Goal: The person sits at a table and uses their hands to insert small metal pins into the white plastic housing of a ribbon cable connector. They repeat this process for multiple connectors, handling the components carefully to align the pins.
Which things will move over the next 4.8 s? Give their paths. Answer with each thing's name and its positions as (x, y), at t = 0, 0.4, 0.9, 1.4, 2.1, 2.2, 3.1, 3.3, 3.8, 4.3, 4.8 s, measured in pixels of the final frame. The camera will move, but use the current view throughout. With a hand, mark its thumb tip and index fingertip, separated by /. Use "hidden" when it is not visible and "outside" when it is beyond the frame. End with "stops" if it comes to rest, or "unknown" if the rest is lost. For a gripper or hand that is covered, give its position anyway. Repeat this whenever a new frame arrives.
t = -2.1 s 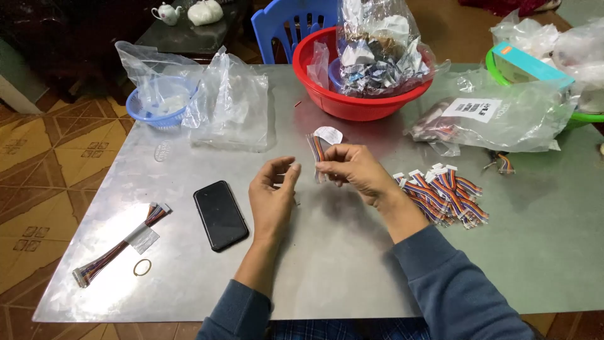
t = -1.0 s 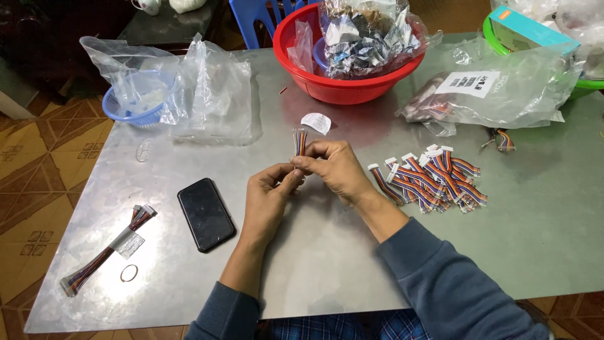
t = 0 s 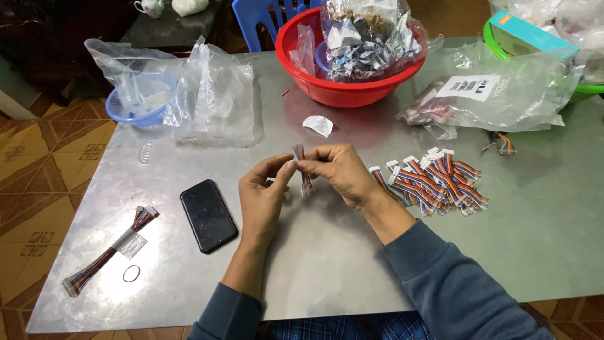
multicolored ribbon cable: (304, 170) (302, 187) (306, 162) (301, 159) (310, 159) (304, 159) (292, 153) (299, 154) (295, 152) (296, 152) (304, 156)
left hand: (294, 163)/(292, 157) (298, 169)/(296, 167) (309, 175)/(309, 175) (306, 174)/(306, 177) (315, 177)/(313, 176) (308, 173)/(306, 172) (296, 168)/(298, 167) (300, 169)/(302, 169) (297, 168)/(298, 166) (298, 169)/(300, 167) (307, 174)/(307, 173)
right hand: (291, 166)/(295, 166) (289, 186)/(291, 185) (295, 154)/(300, 161) (290, 163)/(296, 162) (301, 147)/(306, 147) (303, 143)/(305, 146) (295, 160)/(297, 159) (299, 153)/(303, 152) (293, 161)/(297, 157) (291, 162)/(297, 160) (305, 147)/(310, 146)

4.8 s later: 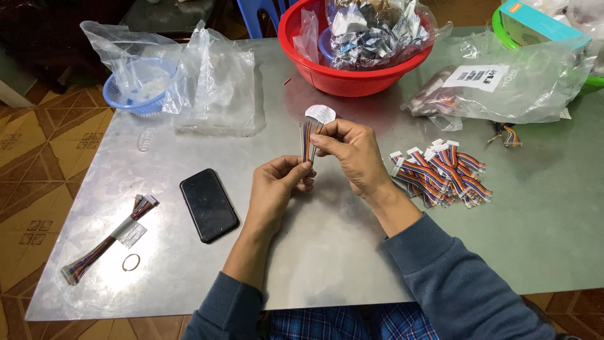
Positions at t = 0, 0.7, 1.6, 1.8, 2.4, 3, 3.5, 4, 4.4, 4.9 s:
multicolored ribbon cable: (309, 146) (302, 142) (307, 142) (306, 142) (307, 142) (305, 142) (303, 140) stops
left hand: (311, 164)/(311, 163) (303, 158)/(303, 157) (303, 157)/(305, 155) (303, 157)/(305, 154) (300, 155)/(303, 153) (298, 157)/(299, 154) (297, 155)/(298, 154) stops
right hand: (310, 137)/(314, 136) (297, 152)/(302, 149) (297, 152)/(302, 148) (296, 153)/(303, 149) (297, 151)/(303, 148) (301, 149)/(306, 145) (300, 147)/(305, 144) (302, 144)/(307, 143) stops

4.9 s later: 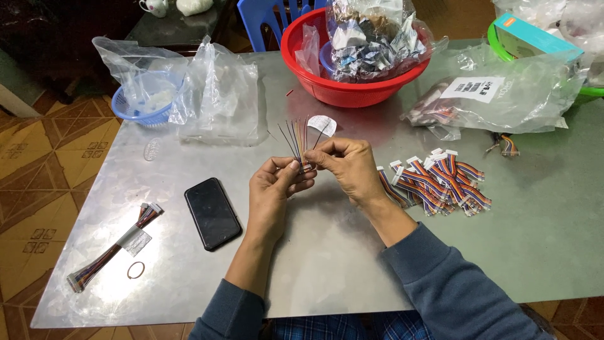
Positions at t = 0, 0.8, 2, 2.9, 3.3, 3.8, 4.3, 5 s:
multicolored ribbon cable: (302, 147) (331, 143) (319, 151) (320, 153) (319, 153) (316, 162) (317, 160) (318, 157)
left hand: (296, 163)/(298, 162) (298, 191)/(284, 196) (285, 162)/(284, 146) (291, 163)/(289, 146) (291, 163)/(290, 147) (293, 165)/(288, 151) (295, 167)/(290, 153) (292, 160)/(292, 158)
right hand: (305, 152)/(310, 154) (317, 140)/(320, 142) (300, 160)/(303, 156) (300, 160)/(303, 160) (301, 162)/(302, 160) (296, 175)/(300, 168) (299, 165)/(301, 163) (297, 165)/(300, 159)

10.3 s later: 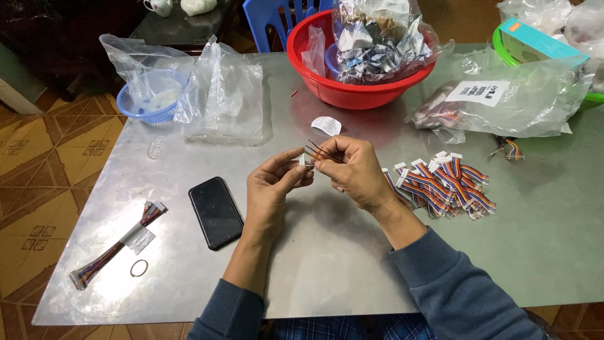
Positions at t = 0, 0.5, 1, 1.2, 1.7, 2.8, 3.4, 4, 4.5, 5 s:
right hand: (315, 167)/(319, 164) (310, 162)/(314, 162) (307, 161)/(310, 158) (307, 163)/(310, 160) (305, 164)/(310, 161) (306, 164)/(309, 162) (313, 144)/(306, 158) (304, 166)/(305, 163) (303, 167)/(306, 162) (305, 163)/(310, 160)

